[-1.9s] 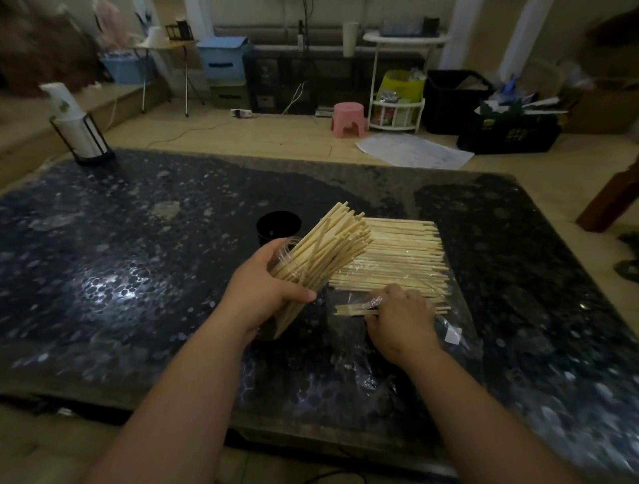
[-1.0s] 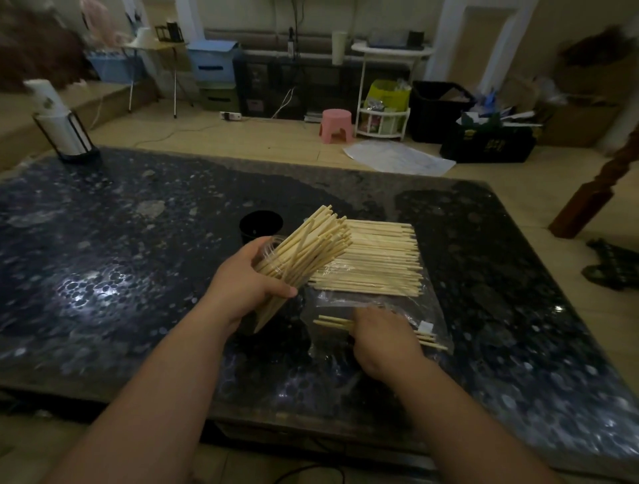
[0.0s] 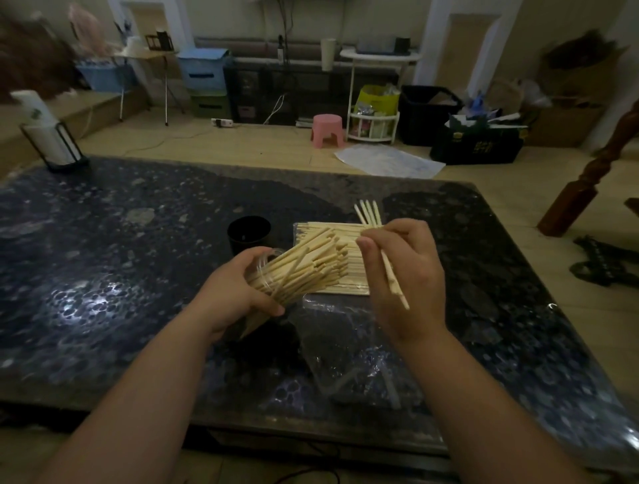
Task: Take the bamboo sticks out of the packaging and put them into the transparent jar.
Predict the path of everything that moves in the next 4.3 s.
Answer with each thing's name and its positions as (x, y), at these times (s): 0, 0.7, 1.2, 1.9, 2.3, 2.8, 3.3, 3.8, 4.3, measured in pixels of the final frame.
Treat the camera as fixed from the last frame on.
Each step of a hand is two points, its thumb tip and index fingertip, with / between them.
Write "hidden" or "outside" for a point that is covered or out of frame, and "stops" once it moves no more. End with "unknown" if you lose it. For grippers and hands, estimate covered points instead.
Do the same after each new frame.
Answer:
small bunch of bamboo sticks: (383, 254) (329, 270) (303, 269) hidden hidden hidden hidden hidden hidden
small bunch of bamboo sticks: hidden hidden hidden hidden hidden (354, 297) (353, 302) (354, 307) (361, 318)
left hand: (280, 318)/(278, 254) (283, 324)/(285, 258) (283, 323)/(283, 257) (283, 302)/(262, 245) (281, 297)/(259, 243) stops
right hand: (367, 236)/(364, 234) (305, 260)/(313, 261) (338, 247)/(330, 253) (340, 314)/(337, 326) (327, 321)/(332, 288) (331, 304)/(334, 280) (332, 304)/(335, 283) (337, 307)/(331, 303) (340, 318)/(335, 309)

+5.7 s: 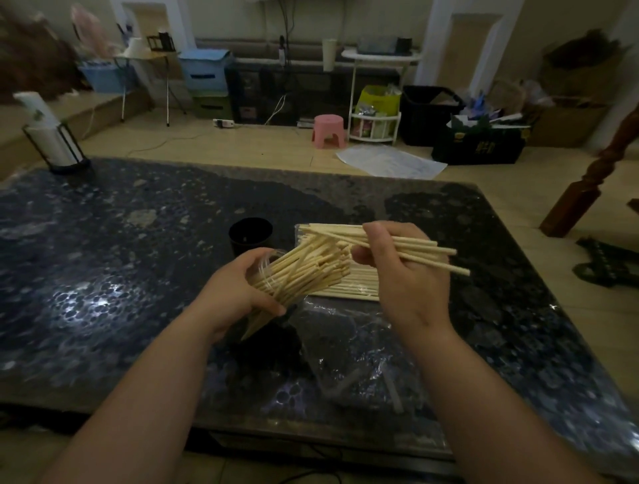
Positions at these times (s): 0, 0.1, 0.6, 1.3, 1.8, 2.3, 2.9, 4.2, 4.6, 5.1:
small bunch of bamboo sticks: (384, 247) (377, 246) (352, 259) (310, 269) (307, 271) hidden hidden hidden hidden hidden
small bunch of bamboo sticks: hidden hidden hidden hidden hidden hidden hidden (365, 325) (370, 325) (384, 308)
left hand: (281, 317)/(281, 255) (282, 320)/(284, 258) (282, 326)/(288, 262) (287, 327)/(292, 261) (286, 325)/(289, 259) (287, 312)/(277, 250) (284, 306)/(269, 249) (283, 303)/(273, 247) (288, 308)/(276, 249) (286, 311)/(275, 251)
right hand: (375, 222)/(360, 229) (367, 223)/(353, 232) (328, 247)/(330, 255) (349, 247)/(336, 257) (345, 250)/(341, 256) (354, 270)/(352, 297) (341, 324)/(339, 296) (343, 320)/(340, 319) (353, 323)/(349, 316) (351, 304)/(363, 304)

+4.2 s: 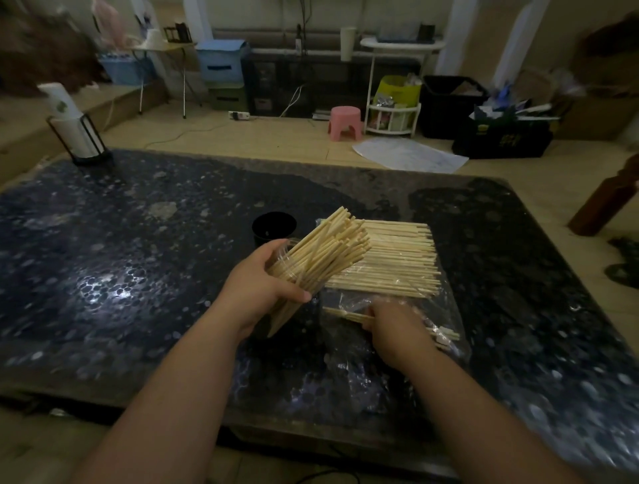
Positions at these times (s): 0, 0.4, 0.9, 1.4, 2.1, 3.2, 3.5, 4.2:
small bunch of bamboo sticks: (391, 326) (398, 327) (418, 311) (427, 269) (402, 258) (340, 267) hidden hidden
left hand: (309, 303)/(298, 243) (316, 308)/(301, 245) (313, 311)/(300, 247) (315, 319)/(308, 251) (314, 326)/(318, 258) (312, 320)/(314, 254) (311, 314)/(304, 248) (313, 301)/(293, 240)
right hand: (368, 320)/(365, 319) (381, 324)/(375, 317) (382, 306)/(394, 306) (396, 244)/(397, 247) (365, 242)/(364, 259) (389, 242)/(385, 241) (398, 264)/(392, 279) (355, 314)/(359, 280)

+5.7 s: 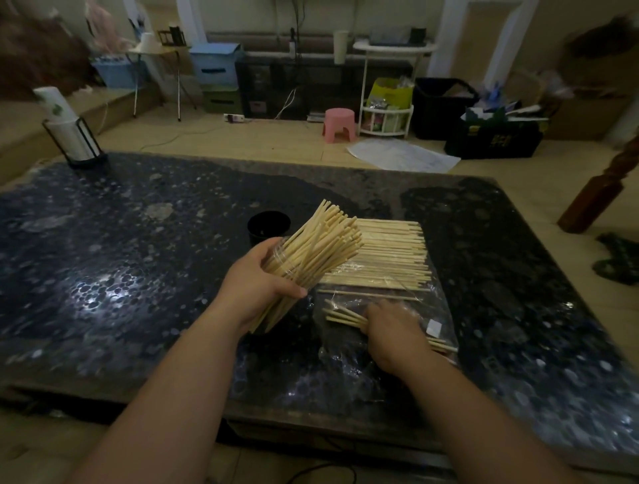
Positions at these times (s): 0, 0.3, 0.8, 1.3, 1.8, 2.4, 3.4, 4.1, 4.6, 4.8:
small bunch of bamboo sticks: (390, 331) (388, 331) (406, 297) (388, 246) (391, 235) (357, 258) hidden hidden hidden hidden
left hand: (305, 298)/(288, 241) (304, 299)/(287, 240) (301, 301)/(293, 245) (308, 310)/(303, 248) (307, 313)/(301, 249) (305, 320)/(309, 253) (304, 306)/(298, 245) (298, 296)/(286, 240) stops
right hand: (366, 326)/(366, 312) (370, 330)/(363, 316) (363, 289)/(384, 295) (378, 244)/(385, 247) (376, 213)/(364, 226) (377, 218)/(379, 223) (375, 265)/(371, 276) (351, 308)/(353, 276) (351, 302)/(351, 276) (350, 301)/(351, 283)

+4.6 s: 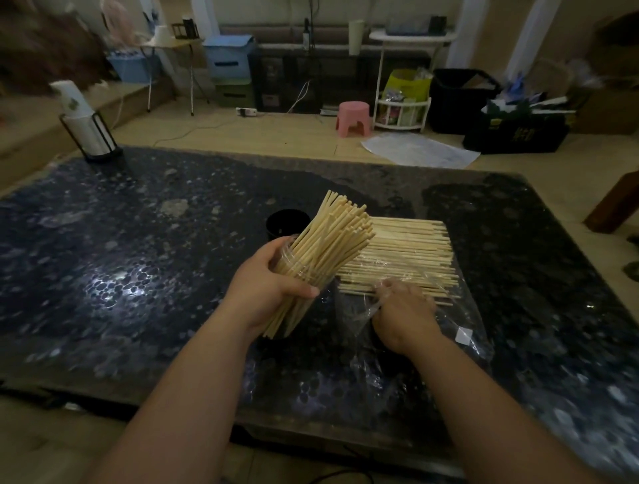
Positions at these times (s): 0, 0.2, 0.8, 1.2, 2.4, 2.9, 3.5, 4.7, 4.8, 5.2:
transparent jar of bamboo sticks: (293, 284) (293, 285) (294, 284) (293, 284) (302, 290) (303, 292) (303, 294) (304, 293) (303, 292) (299, 290)
small bunch of bamboo sticks: (398, 293) (400, 298) (397, 301) (402, 319) (442, 306) (442, 244) (427, 249) (361, 267) hidden hidden
left hand: (318, 298)/(302, 240) (317, 300)/(303, 242) (318, 299)/(302, 239) (319, 297)/(305, 239) (327, 306)/(319, 245) (330, 316)/(328, 250) (333, 321)/(331, 252) (332, 321)/(333, 253) (332, 320)/(331, 252) (329, 307)/(316, 245)
right hand: (374, 306)/(373, 278) (373, 305)/(373, 286) (371, 303)/(370, 294) (379, 322)/(373, 321) (398, 299)/(410, 306) (423, 230)/(418, 230) (435, 215)/(414, 243) (397, 240)/(388, 250) (412, 231)/(398, 245) (392, 286)/(397, 309)

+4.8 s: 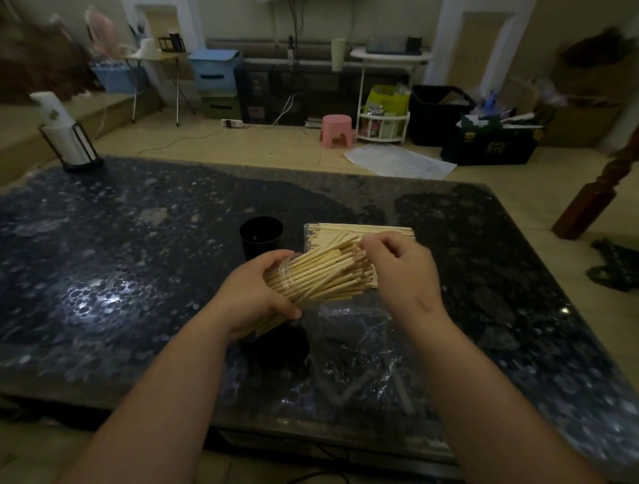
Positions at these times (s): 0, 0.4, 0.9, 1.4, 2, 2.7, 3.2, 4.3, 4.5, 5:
transparent jar of bamboo sticks: (272, 293) (268, 291) (262, 287) (262, 285) (262, 286) (262, 286) (261, 286) (267, 291) stops
small bunch of bamboo sticks: hidden hidden hidden hidden (364, 297) (363, 304) (371, 326) (391, 293) (399, 264) (401, 235)
left hand: (298, 319)/(299, 256) (295, 306)/(284, 249) (285, 290)/(266, 243) (287, 294)/(271, 244) (288, 294)/(272, 243) (285, 294)/(271, 244) (287, 293)/(271, 243) (295, 305)/(276, 247) (291, 306)/(279, 250) (297, 314)/(290, 254)
right hand: (367, 234)/(355, 247) (355, 286)/(359, 308) (343, 317)/(348, 285) (343, 301)/(350, 272) (349, 301)/(348, 279) (351, 310)/(344, 300) (349, 324)/(351, 318) (356, 285)/(373, 296) (375, 261)/(385, 277) (392, 217)/(375, 218)

